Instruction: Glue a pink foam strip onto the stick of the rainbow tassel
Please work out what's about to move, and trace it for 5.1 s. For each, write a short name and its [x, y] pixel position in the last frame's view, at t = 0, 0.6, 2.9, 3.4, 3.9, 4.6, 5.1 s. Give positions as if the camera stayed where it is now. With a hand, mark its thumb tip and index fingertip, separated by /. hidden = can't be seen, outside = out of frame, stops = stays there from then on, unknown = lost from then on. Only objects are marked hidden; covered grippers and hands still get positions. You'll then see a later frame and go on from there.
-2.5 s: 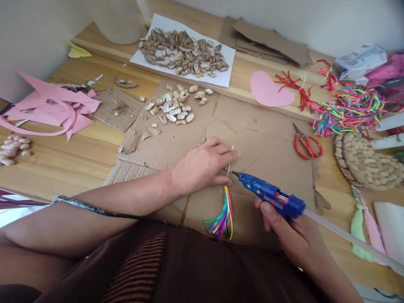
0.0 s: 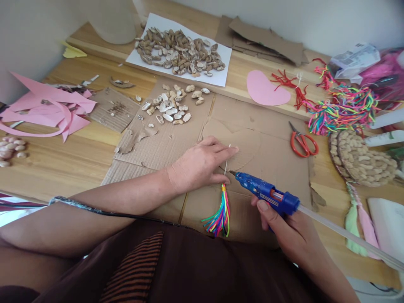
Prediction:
blue hot glue gun: [268, 193] [268, 190] hidden [103, 109] [107, 113] stops

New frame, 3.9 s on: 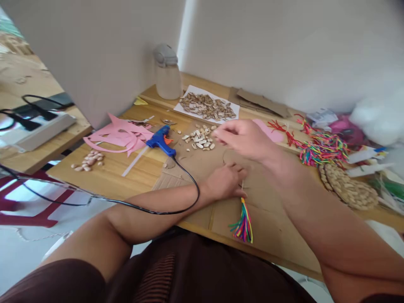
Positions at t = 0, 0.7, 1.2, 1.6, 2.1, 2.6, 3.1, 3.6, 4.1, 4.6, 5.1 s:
right hand: [213, 135]/[217, 145] [250, 176]/[245, 178] [256, 178]/[247, 179] [255, 178]/[252, 182] [252, 177]/[248, 178] [252, 176]/[250, 179] [252, 177]/[250, 179] [250, 176]/[247, 178] stops

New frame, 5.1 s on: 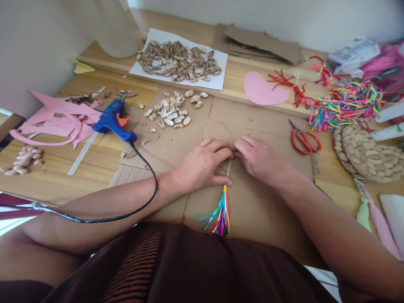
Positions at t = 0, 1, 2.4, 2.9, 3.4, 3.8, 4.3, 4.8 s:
blue hot glue gun: [112, 120] [112, 120] [112, 120] [110, 120] [149, 46] [328, 163] [283, 177] [308, 170]
right hand: [238, 152]/[236, 157] [237, 148]/[237, 153] [235, 140]/[234, 141] [106, 138]/[117, 123] [139, 68]/[164, 52] [325, 177]/[308, 182] [268, 189]/[271, 196] [282, 182]/[281, 183]

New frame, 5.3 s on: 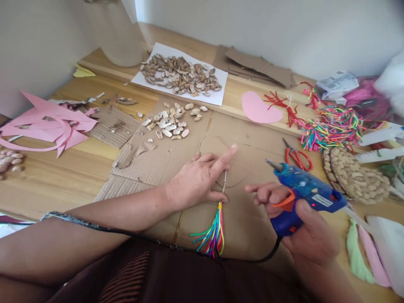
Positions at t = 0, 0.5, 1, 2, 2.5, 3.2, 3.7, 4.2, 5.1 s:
blue hot glue gun: [304, 192] [253, 187] [263, 189] [279, 186] [317, 182] [276, 192] [265, 191] stops
left hand: [224, 199]/[238, 146] [227, 197]/[235, 152] [224, 198]/[235, 153] [224, 198]/[237, 151] [224, 199]/[236, 152] [224, 198]/[236, 151] [224, 198]/[237, 152] [224, 199]/[237, 154] [224, 198]/[236, 155]
right hand: [298, 201]/[276, 203] [249, 199]/[237, 197] [254, 198]/[242, 194] [265, 193]/[257, 191] [300, 184]/[288, 185] [268, 196]/[261, 204] [258, 200]/[255, 207] [256, 197]/[258, 208] [255, 196]/[255, 203]

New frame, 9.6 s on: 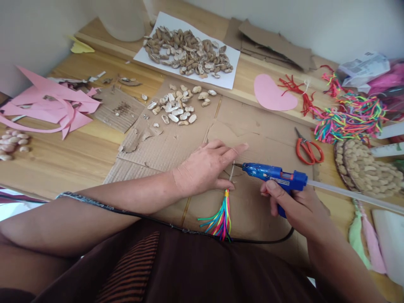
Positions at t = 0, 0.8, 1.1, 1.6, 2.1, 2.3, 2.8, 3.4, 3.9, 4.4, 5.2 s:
blue hot glue gun: [276, 177] [277, 177] [275, 178] [274, 178] [272, 178] [273, 177] [271, 179] [273, 179] [277, 178] [272, 170] [272, 168]
left hand: [231, 186]/[246, 146] [231, 185]/[250, 147] [231, 186]/[247, 145] [231, 186]/[247, 145] [231, 187]/[247, 145] [231, 187]/[247, 145] [230, 186]/[247, 147] [231, 186]/[249, 151] [231, 186]/[249, 142] [232, 186]/[249, 138] [232, 186]/[248, 138]
right hand: [266, 182]/[263, 191] [267, 182]/[262, 190] [266, 183]/[262, 191] [265, 184]/[262, 193] [264, 184]/[260, 192] [265, 183]/[259, 190] [262, 185]/[260, 194] [264, 185]/[261, 195] [265, 183]/[261, 190] [263, 174]/[261, 183] [261, 175]/[262, 185]

